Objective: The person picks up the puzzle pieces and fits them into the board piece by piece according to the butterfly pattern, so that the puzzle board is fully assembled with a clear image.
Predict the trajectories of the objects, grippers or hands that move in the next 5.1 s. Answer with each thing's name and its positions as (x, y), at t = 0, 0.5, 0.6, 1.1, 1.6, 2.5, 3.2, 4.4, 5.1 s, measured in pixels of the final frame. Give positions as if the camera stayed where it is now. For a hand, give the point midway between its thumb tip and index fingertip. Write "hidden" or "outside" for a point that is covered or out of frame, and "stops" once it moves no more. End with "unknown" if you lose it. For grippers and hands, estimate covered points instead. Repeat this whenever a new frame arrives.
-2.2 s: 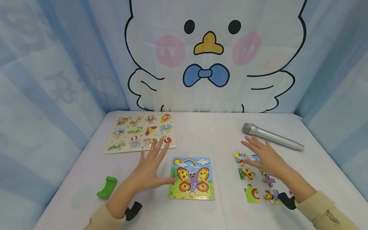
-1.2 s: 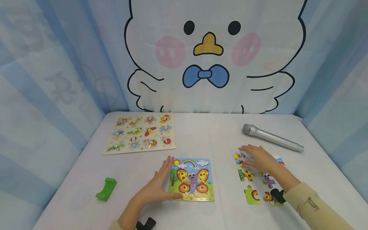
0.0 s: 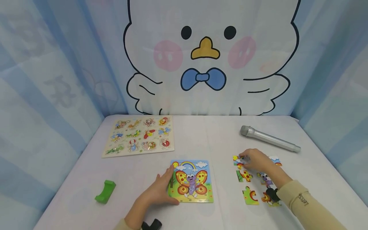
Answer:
sun puzzle piece: (239, 160) (236, 159) (235, 159) (222, 159) (207, 161) (188, 163) (182, 161) stops
left hand: (178, 182) (179, 180) (179, 180) (180, 177) stops
right hand: (241, 161) (239, 159) (238, 159) (225, 159) (211, 161) (191, 164) (185, 163) (184, 163) (195, 159)

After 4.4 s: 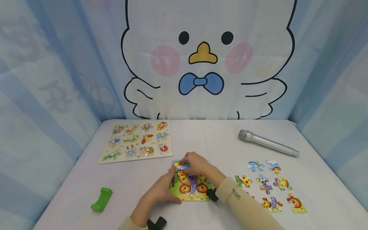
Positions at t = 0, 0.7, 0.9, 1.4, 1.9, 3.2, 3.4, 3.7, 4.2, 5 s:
rainbow puzzle piece: (255, 165) (255, 165) (255, 165) (255, 165) hidden (254, 166) (254, 166) (254, 166) (255, 166) (242, 163)
right hand: (182, 167) (194, 164) (200, 162) (216, 159) (235, 159) (257, 165) (257, 165) (257, 166) (257, 166) (245, 164)

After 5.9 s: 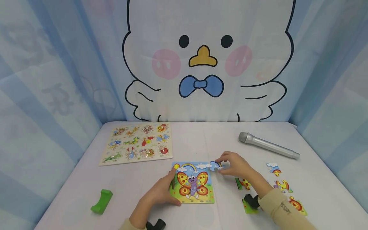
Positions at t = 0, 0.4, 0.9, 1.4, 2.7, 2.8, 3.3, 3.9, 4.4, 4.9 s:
rainbow puzzle piece: (214, 165) (203, 167) (192, 169) stops
right hand: (217, 166) (207, 167) (196, 169) (192, 170) (192, 170) (192, 169) (198, 166) (217, 162) (239, 162) (255, 162)

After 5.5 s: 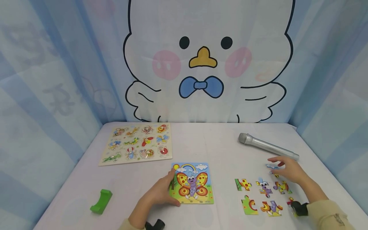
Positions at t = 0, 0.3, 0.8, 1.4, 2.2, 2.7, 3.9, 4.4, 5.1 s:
cloud and wing tip puzzle piece: (273, 168) (273, 169) (273, 169) (271, 169) (248, 165) (233, 166) (205, 170) (202, 171) (202, 170)
right hand: (269, 166) (275, 168) (275, 168) (272, 169) (249, 166) (235, 166) (207, 169) (202, 171) (202, 171)

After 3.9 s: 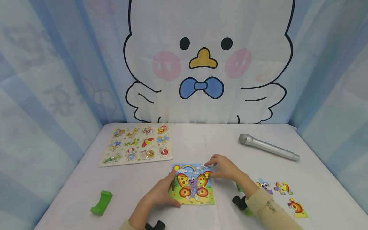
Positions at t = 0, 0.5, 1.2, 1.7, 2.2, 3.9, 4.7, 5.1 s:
right hand: (208, 170) (203, 172) (202, 172) (202, 172) (206, 168) (242, 184) (243, 185) (237, 184)

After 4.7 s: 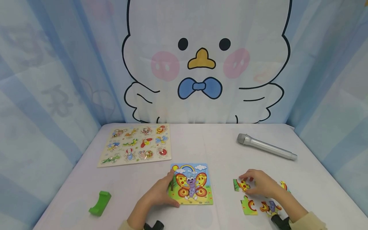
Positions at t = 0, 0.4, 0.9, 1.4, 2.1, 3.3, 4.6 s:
tree and wing puzzle piece: (241, 185) (235, 184) (223, 181) (208, 178) (189, 179) (179, 181) (179, 181)
right hand: (241, 185) (235, 184) (224, 181) (210, 178) (190, 180) (182, 183) (182, 181)

